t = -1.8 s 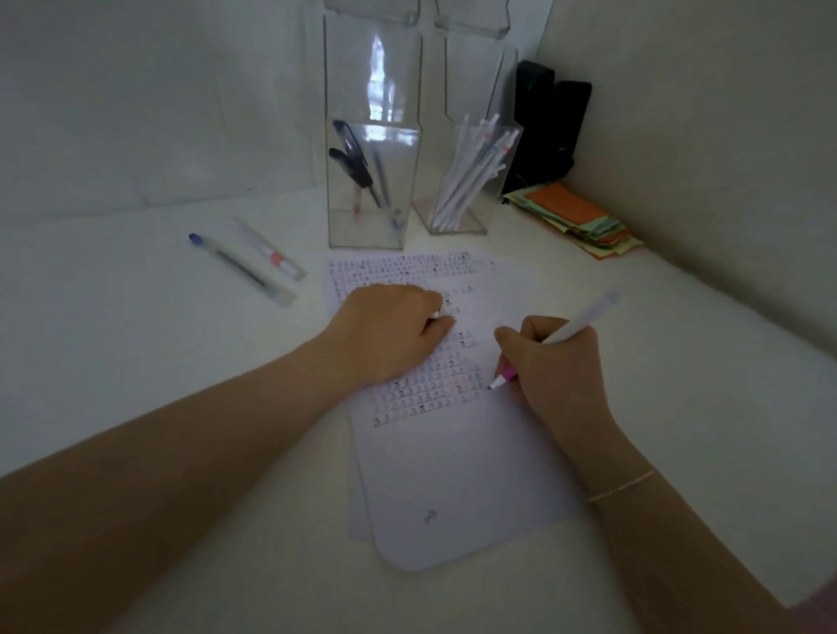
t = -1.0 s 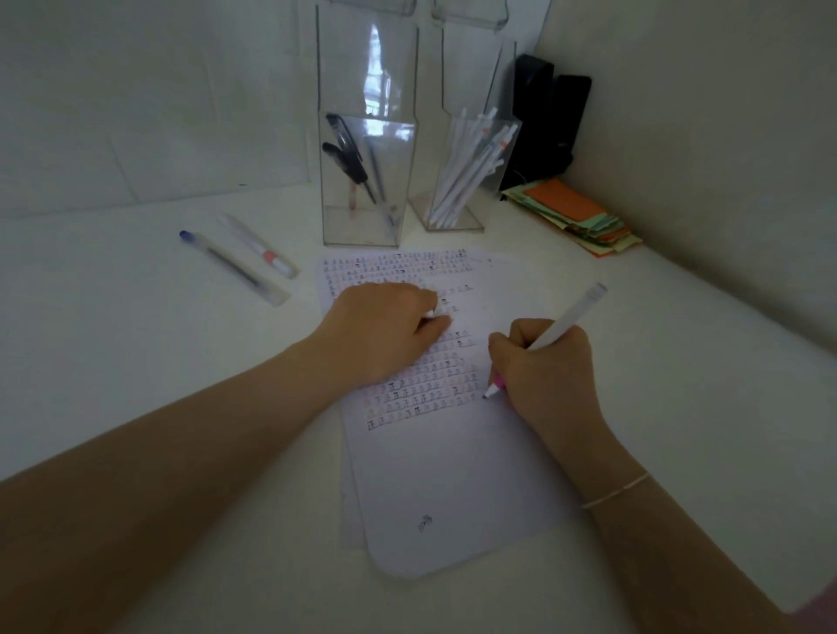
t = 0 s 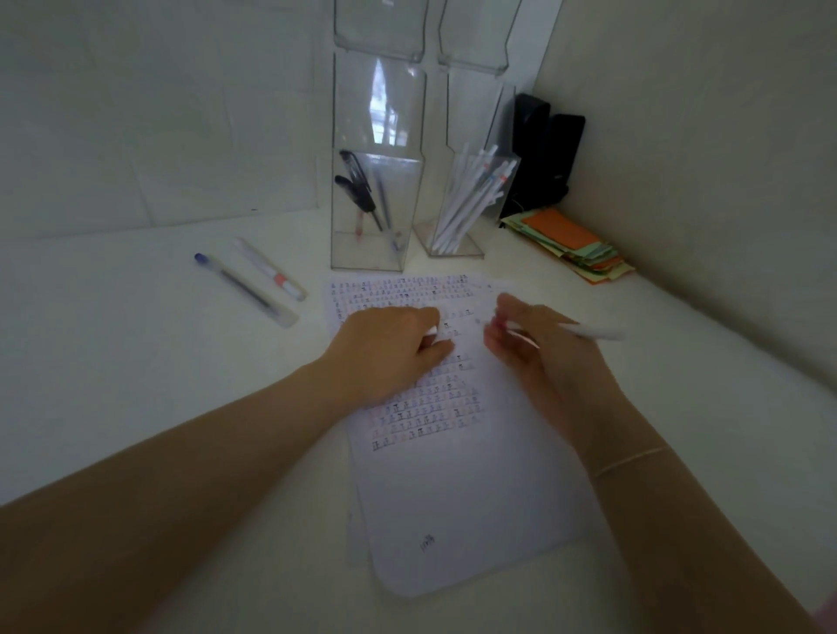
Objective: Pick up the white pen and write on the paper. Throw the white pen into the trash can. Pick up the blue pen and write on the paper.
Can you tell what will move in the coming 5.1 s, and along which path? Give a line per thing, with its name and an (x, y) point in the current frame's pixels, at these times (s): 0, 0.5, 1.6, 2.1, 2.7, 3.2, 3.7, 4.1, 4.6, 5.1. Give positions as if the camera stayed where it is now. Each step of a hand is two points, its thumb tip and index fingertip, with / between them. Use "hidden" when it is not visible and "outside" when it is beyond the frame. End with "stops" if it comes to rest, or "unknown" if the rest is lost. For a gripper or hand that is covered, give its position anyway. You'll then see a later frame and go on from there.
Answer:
white pen with pink band: (556, 329) (490, 328) (459, 320) (464, 309) outside outside hidden hidden hidden hidden
clear pen with blue end: (246, 289) (246, 289) (246, 289) (246, 289) (246, 289) (246, 289) (246, 289) (246, 289) (246, 289) (274, 223)
left hand: (455, 336)/(418, 346) (452, 335)/(421, 344) (435, 268)/(404, 342) (435, 263)/(409, 327) outside outside outside (466, 311)/(487, 327) (231, 256)/(259, 252) (267, 251)/(288, 248)
right hand: (499, 294)/(500, 312) (476, 291)/(466, 317) (476, 274)/(474, 336) (465, 288)/(472, 304) outside outside outside (588, 326)/(567, 310) (294, 297)/(291, 286) (305, 224)/(300, 223)

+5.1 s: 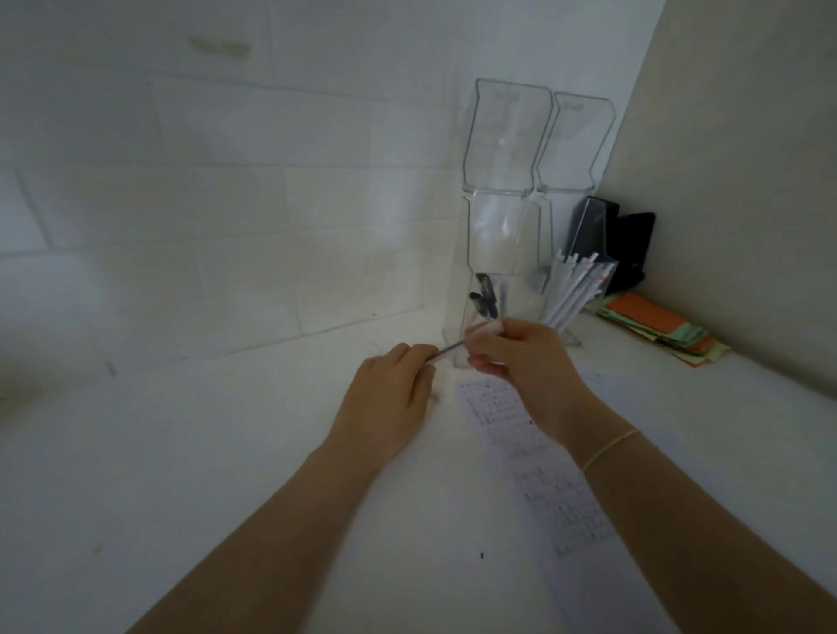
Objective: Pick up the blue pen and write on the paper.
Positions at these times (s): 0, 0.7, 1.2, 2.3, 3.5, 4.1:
clear pen with blue end: (451, 346) (509, 313) (500, 358) (751, 413) (710, 460) (707, 459)
left hand: (430, 364)/(437, 357) (461, 366)/(451, 340) (485, 386)/(477, 385) (517, 396)/(513, 413) (620, 461)/(558, 453) (621, 462)/(557, 451)
right hand: (464, 341)/(461, 341) (488, 323)/(490, 332) (453, 354)/(466, 375) (638, 389)/(670, 443) (635, 461)/(653, 489) (633, 465)/(652, 491)

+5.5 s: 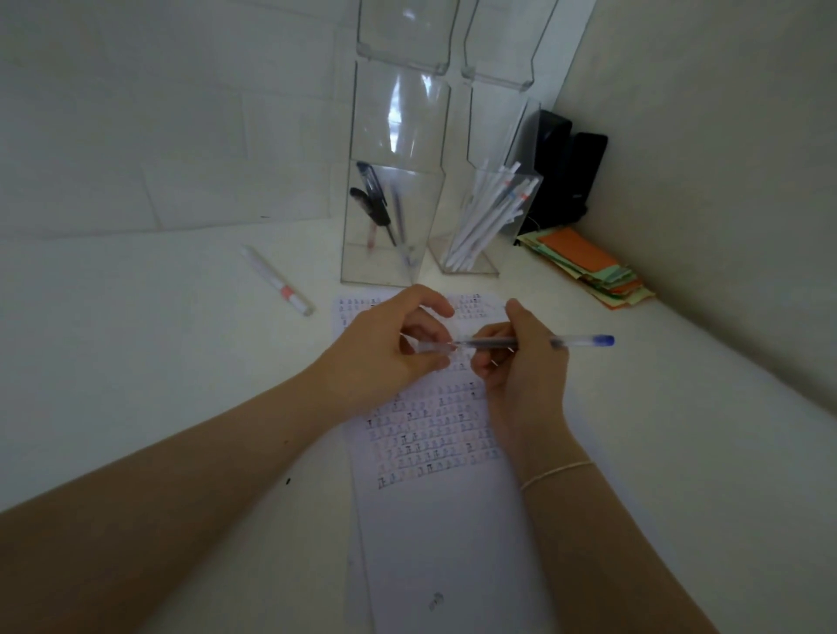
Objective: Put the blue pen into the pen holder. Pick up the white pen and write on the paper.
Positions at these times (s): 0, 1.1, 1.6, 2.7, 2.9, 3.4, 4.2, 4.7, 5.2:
clear pen with blue end: (530, 342) (453, 346) (443, 352) (384, 220) (394, 230) stops
white pen with orange band: (277, 280) (277, 280) (277, 280) (277, 280) (308, 285) (360, 237) (408, 238) (520, 214) (556, 329)
left hand: (455, 357)/(455, 316) (417, 311)/(392, 333) (402, 311)/(379, 331) (296, 280)/(321, 275) (317, 274)/(330, 277) (322, 203)/(301, 191) (330, 205)/(341, 286) (318, 182)/(303, 272) (430, 309)/(384, 341)
right hand: (503, 303)/(495, 327) (488, 301)/(487, 348) (458, 309)/(481, 356) (377, 147)/(387, 156) (397, 93)/(393, 120) (365, 256)/(364, 245) (334, 200)/(324, 247) (463, 186)/(432, 222) (483, 332)/(492, 354)

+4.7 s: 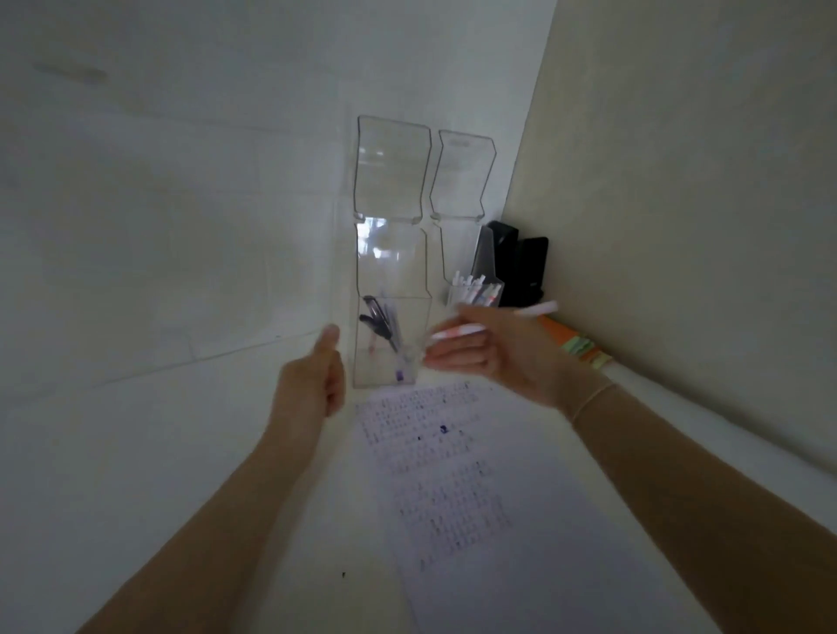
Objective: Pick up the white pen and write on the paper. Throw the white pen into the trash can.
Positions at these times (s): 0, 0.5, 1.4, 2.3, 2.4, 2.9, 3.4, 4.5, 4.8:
white pen with orange band: (492, 322) (535, 404) (559, 451) (555, 455) (564, 452) (539, 436) (503, 415) (614, 425) outside
left hand: (342, 323)/(339, 395) (436, 408)/(404, 439) (475, 469)/(437, 483) (458, 453)/(443, 477) (464, 447)/(455, 468) (484, 461)/(488, 447) (474, 424)/(487, 445) (584, 421)/(590, 474) outside
right hand: (449, 316)/(430, 344) (480, 420)/(490, 438) (522, 459)/(536, 485) (521, 452)/(542, 484) (521, 443)/(534, 478) (513, 406)/(506, 434) (473, 398)/(481, 428) (681, 419)/(710, 440) outside

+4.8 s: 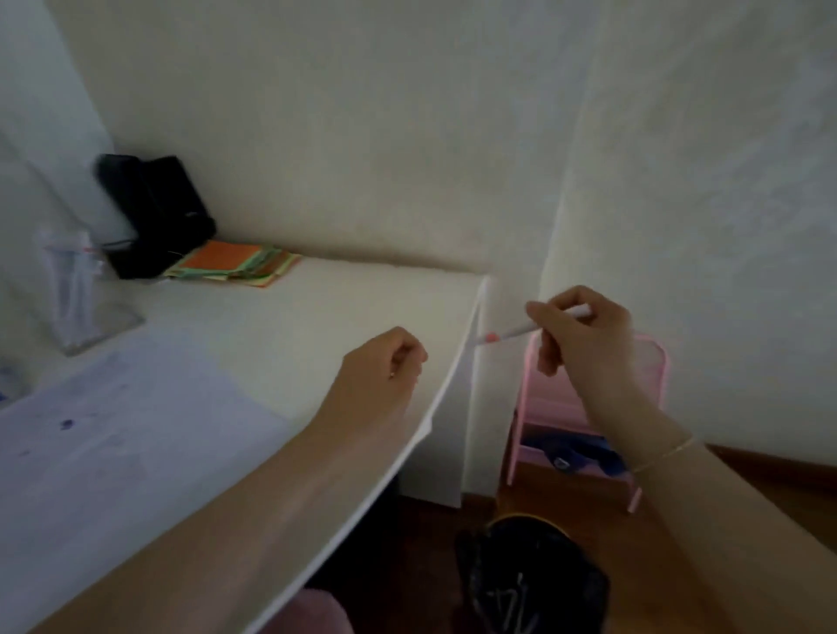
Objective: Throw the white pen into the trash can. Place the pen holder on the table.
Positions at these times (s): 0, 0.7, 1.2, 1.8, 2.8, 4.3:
left hand: (415, 351)/(422, 361) (454, 382)/(471, 376) (328, 329)/(354, 317) outside outside (22, 219)/outside
right hand: (530, 306)/(539, 325) (574, 515)/(565, 516) (312, 209)/(283, 212) outside outside (33, 190)/(33, 145)

